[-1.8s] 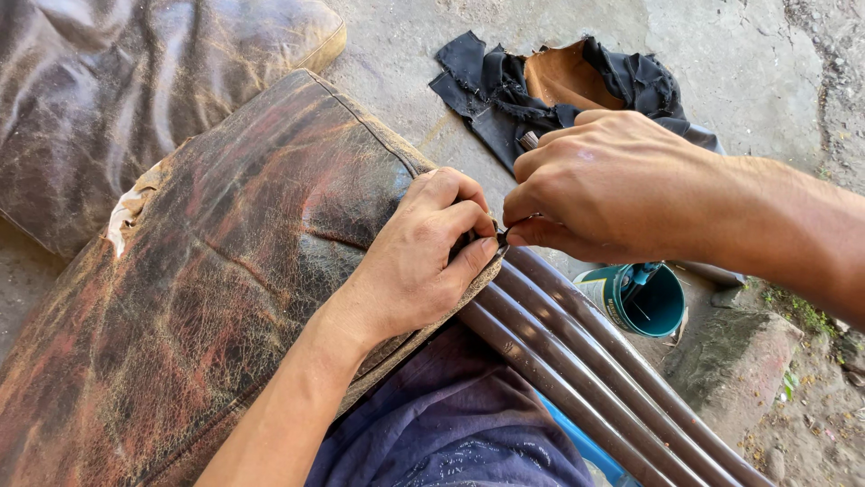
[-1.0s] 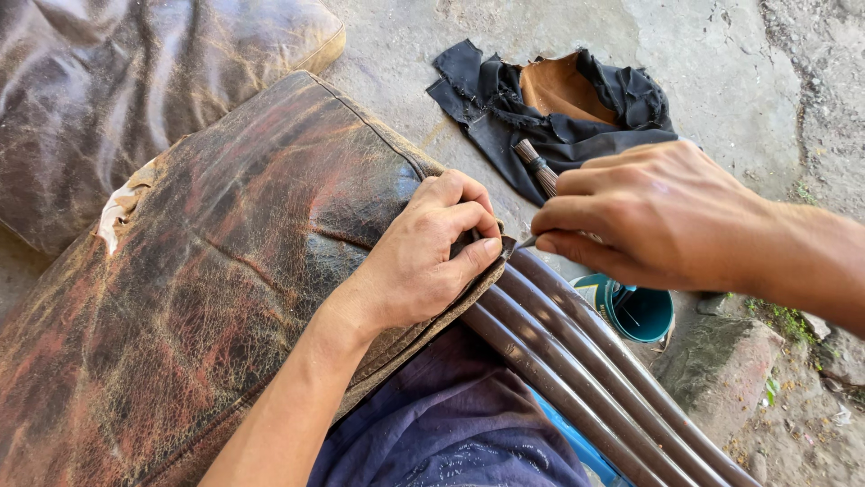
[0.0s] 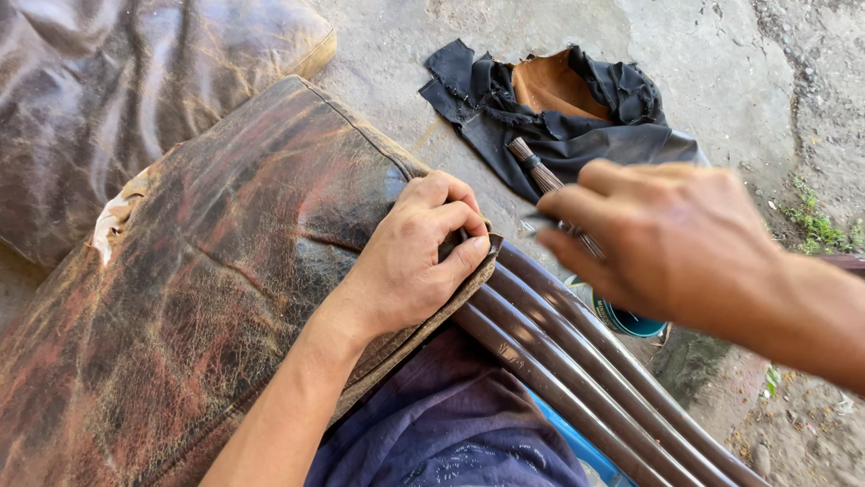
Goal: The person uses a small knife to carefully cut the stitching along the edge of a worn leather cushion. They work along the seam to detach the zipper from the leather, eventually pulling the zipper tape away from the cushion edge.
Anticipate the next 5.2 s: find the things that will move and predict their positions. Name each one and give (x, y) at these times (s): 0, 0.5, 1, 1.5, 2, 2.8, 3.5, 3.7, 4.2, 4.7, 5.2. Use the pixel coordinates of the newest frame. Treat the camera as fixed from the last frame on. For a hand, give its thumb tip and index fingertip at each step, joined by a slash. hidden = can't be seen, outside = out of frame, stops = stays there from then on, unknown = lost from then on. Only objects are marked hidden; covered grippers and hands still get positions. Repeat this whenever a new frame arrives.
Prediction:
worn brown leather cushion: (219, 287) (220, 291) (222, 293) (222, 297) (219, 296) (231, 302) (286, 275) (291, 260) (277, 278) (271, 294) (255, 309)
small blue-handled cutter: (541, 223) (533, 223) (503, 249) (495, 240) (494, 240) (553, 233) (540, 250) (553, 257) (556, 277) (512, 265) (501, 262)
left hand: (485, 244)/(474, 240) (494, 250)/(477, 241) (484, 246)/(473, 239) (484, 246)/(472, 240) (483, 248)/(471, 242) (515, 252)/(490, 228) (547, 294)/(536, 275) (527, 313)/(517, 297) (502, 286)/(486, 286) (492, 277)/(480, 285) (486, 276)/(475, 280)
right hand: (552, 242)/(559, 208) (534, 244)/(555, 218) (505, 277)/(536, 257) (535, 285)/(528, 259) (529, 279)/(529, 264) (524, 234)/(519, 264) (517, 265)/(519, 290) (527, 267)/(526, 284) (549, 301)/(543, 264) (533, 295)/(538, 263) (509, 285)/(515, 252)

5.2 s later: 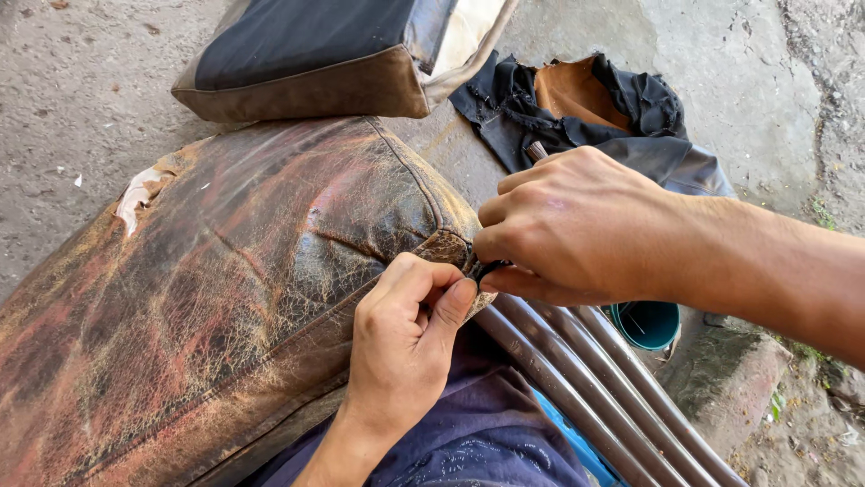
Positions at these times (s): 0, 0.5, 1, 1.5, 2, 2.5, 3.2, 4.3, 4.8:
worn brown leather cushion: (227, 295) (217, 305) (205, 327) (199, 322) (195, 316) (186, 325) (172, 343) (186, 317) (182, 320)
small blue-handled cutter: (488, 269) (488, 286) (486, 267) (483, 274) (512, 268) (477, 270) (476, 243) (488, 314) (475, 306)
left hand: (471, 282)/(459, 286) (453, 288)/(445, 296) (450, 289)/(442, 293) (448, 289)/(440, 292) (455, 310)/(441, 305) (481, 327)/(470, 303) (471, 307)/(444, 323) (461, 345)/(447, 355) (461, 348)/(444, 353)
right hand: (494, 293)/(503, 260) (496, 306)/(518, 278) (494, 289)/(499, 256) (480, 301)/(488, 266) (502, 292)/(510, 256) (462, 292)/(456, 263) (445, 276)/(454, 283) (491, 319)/(507, 315) (473, 306)/(513, 309)

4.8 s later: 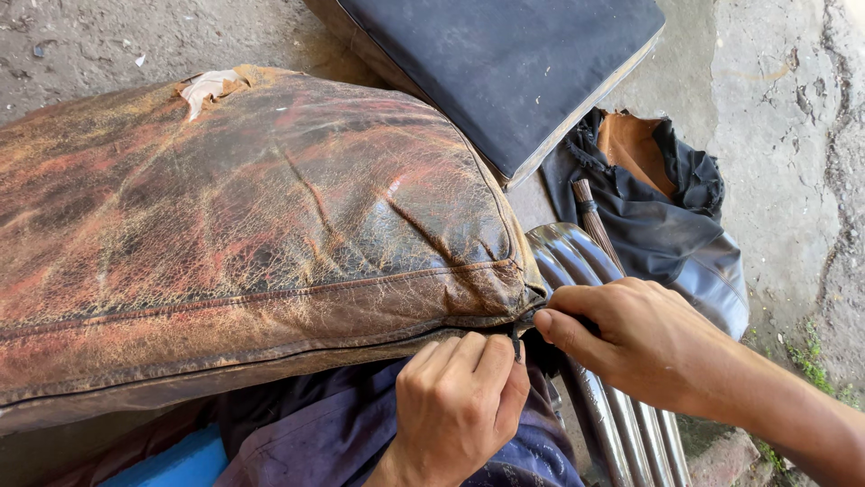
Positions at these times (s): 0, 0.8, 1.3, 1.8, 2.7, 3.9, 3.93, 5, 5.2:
worn brown leather cushion: (250, 233) (249, 241) (256, 236) (253, 234) (260, 223) (279, 232) (279, 233) (277, 241) (275, 243)
small blue-handled cutter: (535, 321) (543, 298) (538, 313) (537, 316) (545, 314) (540, 336) (537, 336) (527, 320) (524, 319)
left hand: (520, 357)/(500, 357) (516, 352)/(496, 371) (527, 367)/(501, 384) (519, 365)/(499, 381) (508, 372)/(498, 380) (483, 360)/(476, 405) (483, 360)/(477, 404) (481, 345)/(480, 393) (485, 344)/(476, 395)
right hand: (540, 320)/(570, 336) (543, 311)/(576, 329) (534, 308)/(565, 324) (543, 312)/(570, 328) (552, 327)/(573, 334) (540, 362)/(553, 329) (536, 361)/(552, 329) (521, 343)/(554, 331) (523, 338)/(554, 332)

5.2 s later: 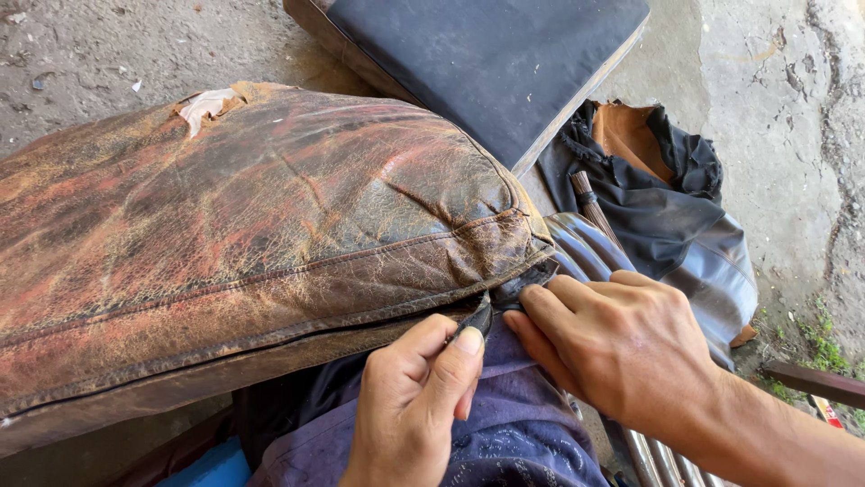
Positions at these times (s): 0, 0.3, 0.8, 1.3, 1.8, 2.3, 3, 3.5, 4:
worn brown leather cushion: (259, 246) (252, 259) (251, 259) (251, 251) (245, 240) (247, 236) stops
small blue-handled cutter: (511, 307) (545, 316) (549, 311) (533, 301) (527, 281) (557, 274) (573, 272) (571, 263) (565, 265)
left hand: (473, 333)/(468, 385) (489, 275)/(470, 309) (547, 239)/(520, 259) (512, 209)/(503, 234) (494, 201)/(476, 245) (495, 202)/(481, 245) stops
right hand: (511, 326)/(541, 318) (546, 335)/(552, 308) (536, 321)/(548, 302) (550, 313)/(561, 305) (542, 300)/(541, 270) (551, 322)/(543, 268) (551, 303)/(566, 273) (536, 286)/(552, 271) (530, 287)/(542, 276)

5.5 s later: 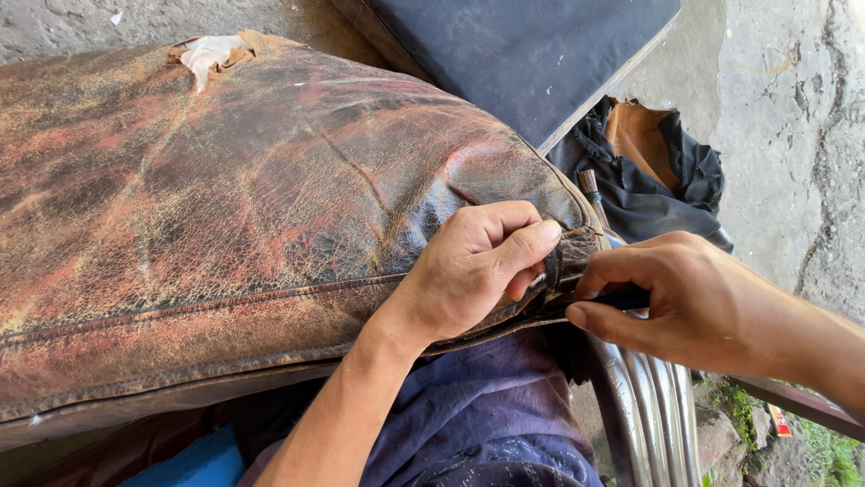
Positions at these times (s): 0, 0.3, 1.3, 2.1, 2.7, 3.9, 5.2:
small blue-handled cutter: (615, 300) (616, 302) (621, 313) (607, 310) (598, 317) (572, 333) (577, 345)
left hand: (552, 230)/(536, 273) (553, 230)/(534, 274) (543, 224)/(523, 270) (540, 226)/(525, 270) (539, 232)/(525, 274) (517, 338)/(532, 335) (516, 339)/(529, 349)
right hand: (568, 325)/(584, 312) (569, 318)/(582, 314) (577, 326)/(590, 322) (558, 322)/(578, 325) (549, 327)/(564, 332) (595, 342)/(611, 339) (619, 376)/(607, 342)

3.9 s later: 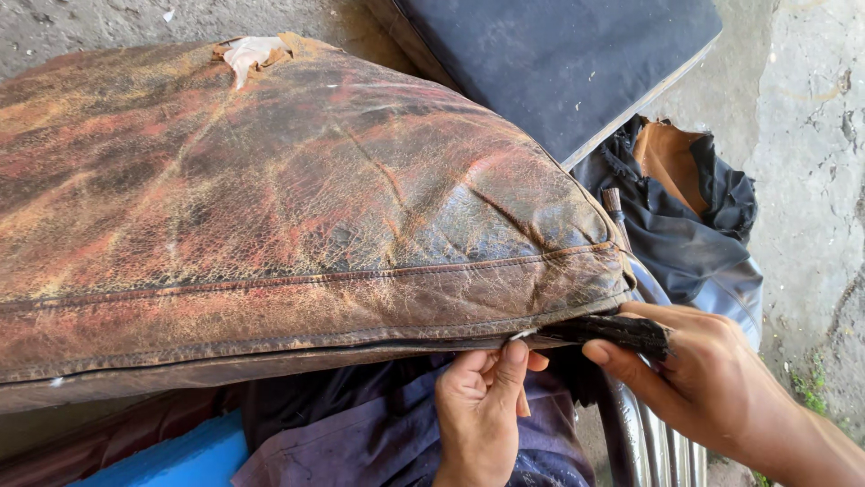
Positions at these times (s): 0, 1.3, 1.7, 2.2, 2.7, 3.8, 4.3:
small blue-handled cutter: (574, 344) (579, 356) (599, 348) (609, 344) (594, 341) stops
left hand: (521, 345)/(535, 344) (519, 346)/(532, 358) (518, 346)/(527, 364) (517, 346)/(532, 358) stops
right hand: (597, 354)/(613, 352) (619, 389)/(609, 355) (626, 375)/(617, 328) (637, 356)/(624, 331) (615, 353)/(607, 325) (596, 354)/(593, 325) (597, 351)/(594, 336)

